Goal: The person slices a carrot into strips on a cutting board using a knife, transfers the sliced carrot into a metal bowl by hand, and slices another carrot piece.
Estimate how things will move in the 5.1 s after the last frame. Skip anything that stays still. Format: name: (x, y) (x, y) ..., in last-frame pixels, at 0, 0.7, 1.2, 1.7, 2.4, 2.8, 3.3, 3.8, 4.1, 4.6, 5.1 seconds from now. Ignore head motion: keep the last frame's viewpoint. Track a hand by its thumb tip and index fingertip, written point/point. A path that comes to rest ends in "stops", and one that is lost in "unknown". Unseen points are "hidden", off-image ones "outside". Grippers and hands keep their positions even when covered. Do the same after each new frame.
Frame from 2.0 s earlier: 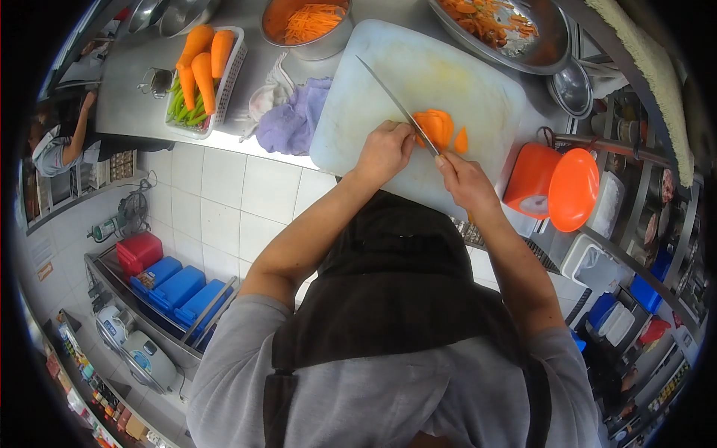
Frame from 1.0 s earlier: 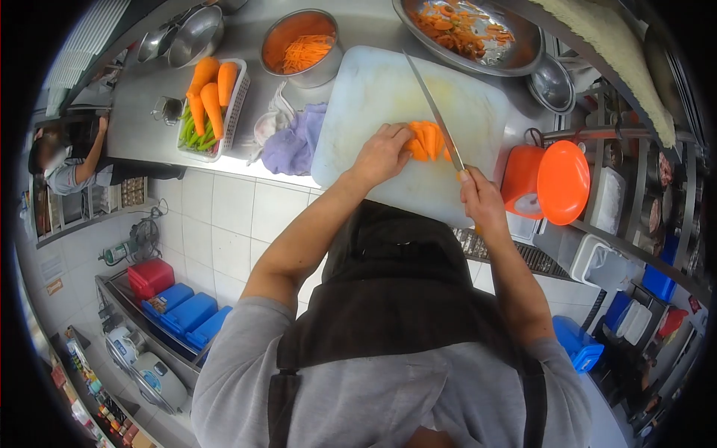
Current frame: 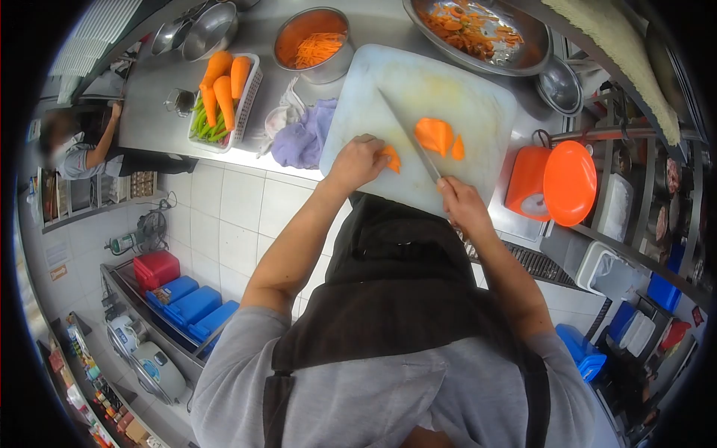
long kitchen knife: (418, 147) (415, 149) (411, 144) (410, 143) (412, 147) (408, 146) (396, 133) (395, 134) (391, 133) (394, 132) (401, 147)
small bunch of carrot slices: (390, 158) (400, 150) stops
right hand: (441, 179)/(440, 187) (442, 187)/(442, 187) (441, 180)/(442, 181) (440, 180)/(441, 180) (442, 182)/(445, 183) (439, 179)/(442, 178) (426, 163)/(429, 166) (428, 166)/(431, 169) (419, 163)/(421, 165) (423, 164)/(427, 165) (432, 178)/(436, 179)

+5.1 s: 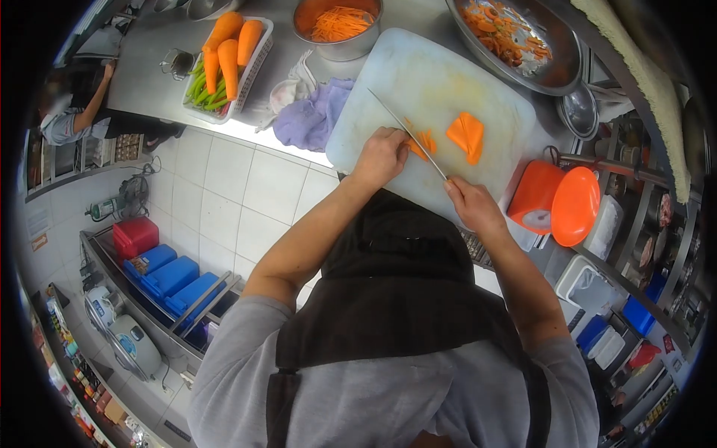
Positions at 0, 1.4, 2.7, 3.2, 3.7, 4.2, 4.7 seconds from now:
long kitchen knife: (418, 143) (412, 141) (408, 137) (407, 138) (498, 169) (500, 176) (501, 174)
small bunch of carrot slices: (420, 143) (422, 145) (423, 143) (424, 143) (461, 167) stops
stack of broad carrot slices: (465, 131) (465, 131) (465, 131) (465, 131) (471, 135) (459, 141) (453, 142)
left hand: (405, 143)/(406, 138) (403, 144)/(404, 140) (402, 144)/(403, 140) (400, 143)/(402, 141) (454, 123)/(476, 118) (445, 140)/(475, 130) (442, 135)/(462, 130)
right hand: (446, 180)/(448, 181) (442, 178)/(443, 179) (440, 175)/(440, 176) (432, 167)/(433, 168) (496, 215)/(485, 215) stops

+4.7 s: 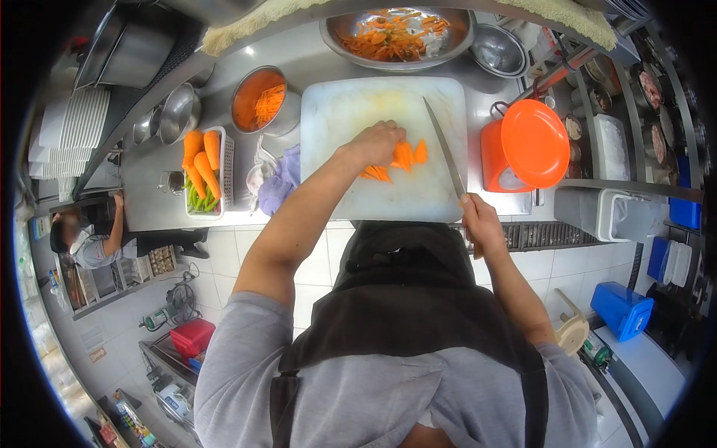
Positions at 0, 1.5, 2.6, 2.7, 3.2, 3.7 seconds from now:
long kitchen knife: (450, 157) (449, 157) (446, 157) (438, 154) (423, 142) (422, 142)
stack of broad carrot slices: (398, 152) (343, 129) stops
narrow carrot piece: (421, 152) (421, 152) (410, 141) (400, 138) stops
left hand: (383, 153)/(400, 138) (379, 151)/(389, 143) (412, 151)/(405, 151) (403, 146)/(394, 148) (395, 141)/(401, 127) (395, 131)/(389, 131)
right hand: (464, 194)/(461, 203) (466, 193)/(462, 202) (464, 194)/(462, 198) (459, 192)/(459, 193) (446, 177)/(447, 181) (445, 176)/(445, 182)

